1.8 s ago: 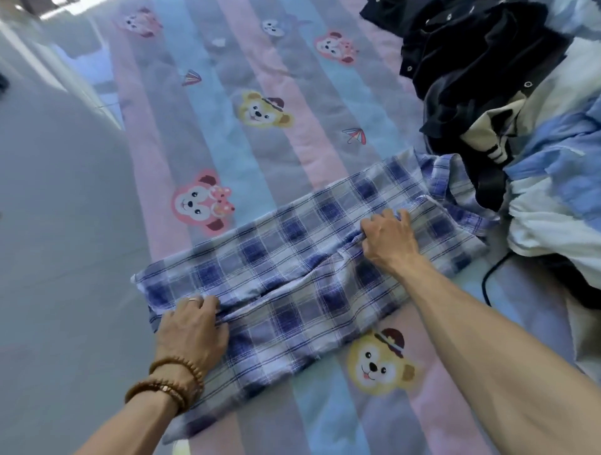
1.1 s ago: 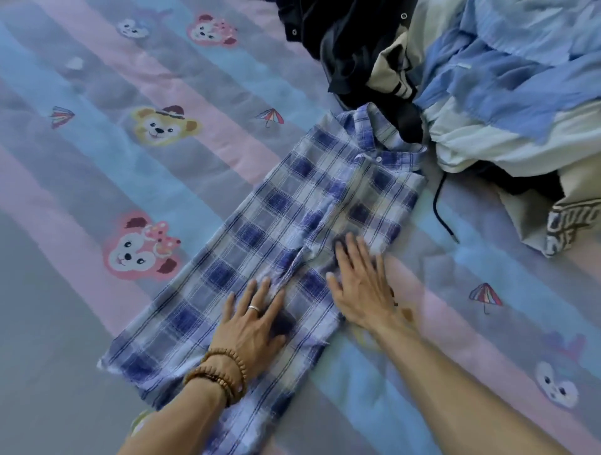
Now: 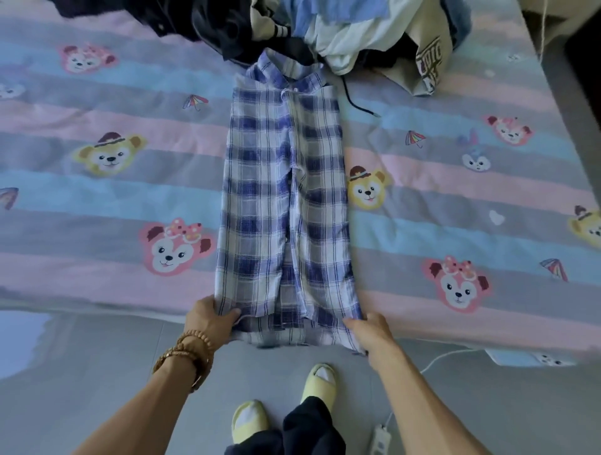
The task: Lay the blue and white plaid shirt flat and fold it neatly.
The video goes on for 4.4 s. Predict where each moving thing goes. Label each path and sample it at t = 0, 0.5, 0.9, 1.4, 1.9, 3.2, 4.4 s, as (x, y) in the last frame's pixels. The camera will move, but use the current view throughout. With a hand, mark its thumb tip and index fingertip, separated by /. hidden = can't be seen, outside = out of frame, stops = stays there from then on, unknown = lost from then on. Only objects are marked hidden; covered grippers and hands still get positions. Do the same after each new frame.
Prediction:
blue and white plaid shirt: (287, 206) (290, 134) (285, 140) (281, 143) (283, 145) (284, 149) (284, 89)
left hand: (238, 312)/(228, 316) (233, 156)/(244, 174) (236, 181)/(232, 189) (229, 184)/(214, 185) (289, 182)/(291, 155) (218, 219)/(246, 170) (239, 127)/(239, 142)
right hand: (347, 322)/(348, 323) (346, 183)/(338, 185) (338, 184)/(347, 187) (334, 194)/(349, 189) (298, 144)/(302, 149) (357, 212)/(330, 173) (338, 126)/(342, 136)

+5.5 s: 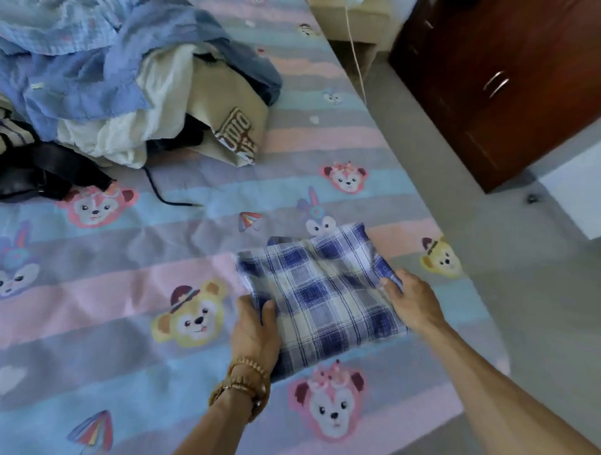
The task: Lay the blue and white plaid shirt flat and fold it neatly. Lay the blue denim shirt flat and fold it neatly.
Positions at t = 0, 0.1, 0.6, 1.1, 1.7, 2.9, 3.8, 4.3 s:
blue and white plaid shirt: (319, 296) (367, 301) (399, 324) (387, 318) stops
blue denim shirt: (94, 75) (94, 75) (94, 75) (94, 75) (94, 75) outside outside outside
left hand: (267, 301)/(259, 305) (315, 310)/(310, 317) (343, 335)/(340, 344) (205, 286)/(199, 283) (43, 200)/(43, 198) outside unknown
right hand: (383, 278)/(389, 289) (429, 286)/(435, 296) (473, 328)/(474, 328) (314, 276)/(323, 266) (127, 87)/(123, 81) outside unknown

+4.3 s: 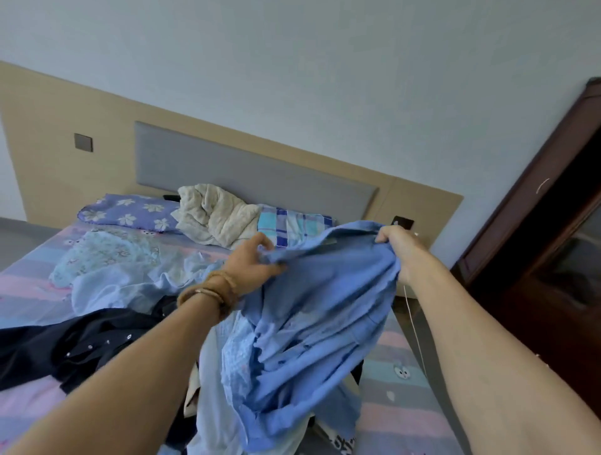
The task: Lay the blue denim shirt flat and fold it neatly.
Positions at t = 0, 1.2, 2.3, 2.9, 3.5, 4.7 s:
blue denim shirt: (315, 324) (304, 409) hidden hidden outside outside
left hand: (285, 264)/(273, 255) (201, 206)/(194, 213) unknown
right hand: (374, 248)/(377, 244) (479, 262)/(487, 260) unknown

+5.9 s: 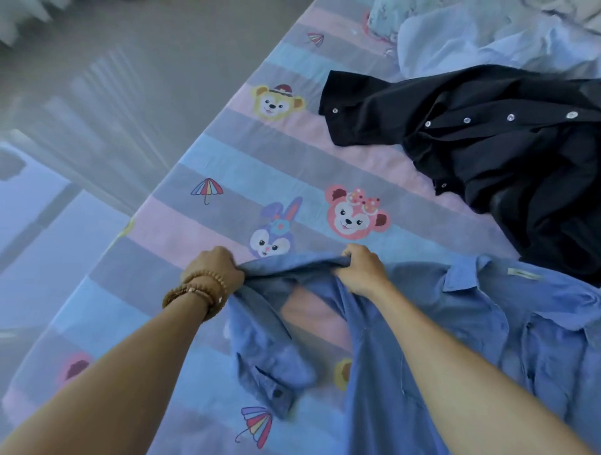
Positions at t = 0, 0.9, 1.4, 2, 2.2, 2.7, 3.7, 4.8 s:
blue denim shirt: (470, 361) (479, 419) (452, 433) outside outside outside (496, 398) outside
left hand: (235, 276)/(232, 270) (329, 290)/(330, 260) outside outside outside (583, 378)/(574, 362) (467, 278)/(455, 272) outside
right hand: (342, 271)/(343, 267) (400, 300)/(407, 279) outside outside outside outside (563, 308)/(562, 307) outside

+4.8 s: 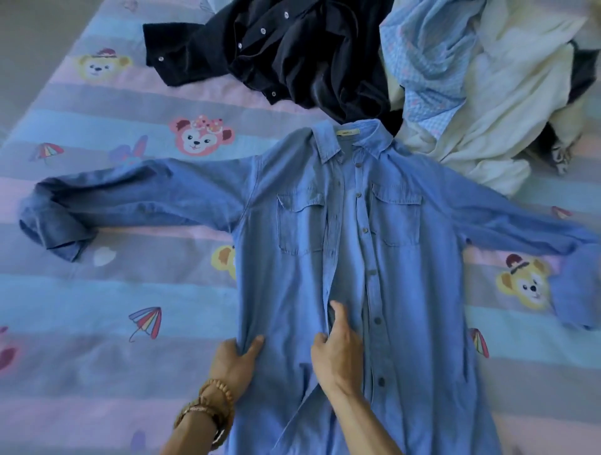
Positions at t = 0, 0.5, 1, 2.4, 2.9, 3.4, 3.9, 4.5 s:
blue denim shirt: (349, 286) (351, 321) (345, 338) (345, 345) (366, 327) (395, 333) stops
left hand: (263, 338)/(258, 357) (216, 398)/(211, 410) (184, 398)/(178, 402) outside/(171, 442) (400, 428)/(396, 411) (482, 417)/(426, 381) (436, 417)/(436, 430) outside
right hand: (327, 332)/(332, 302) (350, 425)/(355, 423) (356, 434)/(358, 438) outside (482, 453)/(466, 438) outside/(548, 445) outside/(539, 439) outside

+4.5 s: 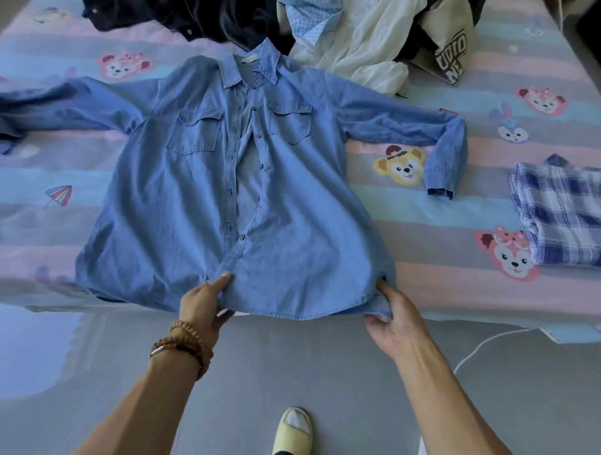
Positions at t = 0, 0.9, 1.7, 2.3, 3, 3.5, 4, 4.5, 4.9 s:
blue denim shirt: (244, 183) (239, 207) (243, 187) (245, 181) (244, 171) (248, 134) (259, 135) (264, 137) (261, 143)
left hand: (235, 279)/(233, 284) (240, 316)/(236, 317) (258, 242)/(233, 234) (260, 192)/(246, 205) (251, 136)/(241, 143) (261, 79)/(250, 74) (269, 60)/(256, 30) (266, 61)/(251, 44) (265, 93)/(250, 81)
right hand: (364, 281)/(364, 277) (404, 311)/(400, 312) (370, 245)/(391, 246) (349, 201)/(363, 210) (342, 136)/(348, 140) (334, 82)/(345, 75) (347, 80)/(350, 82) (362, 73)/(376, 77) (389, 97)/(396, 91)

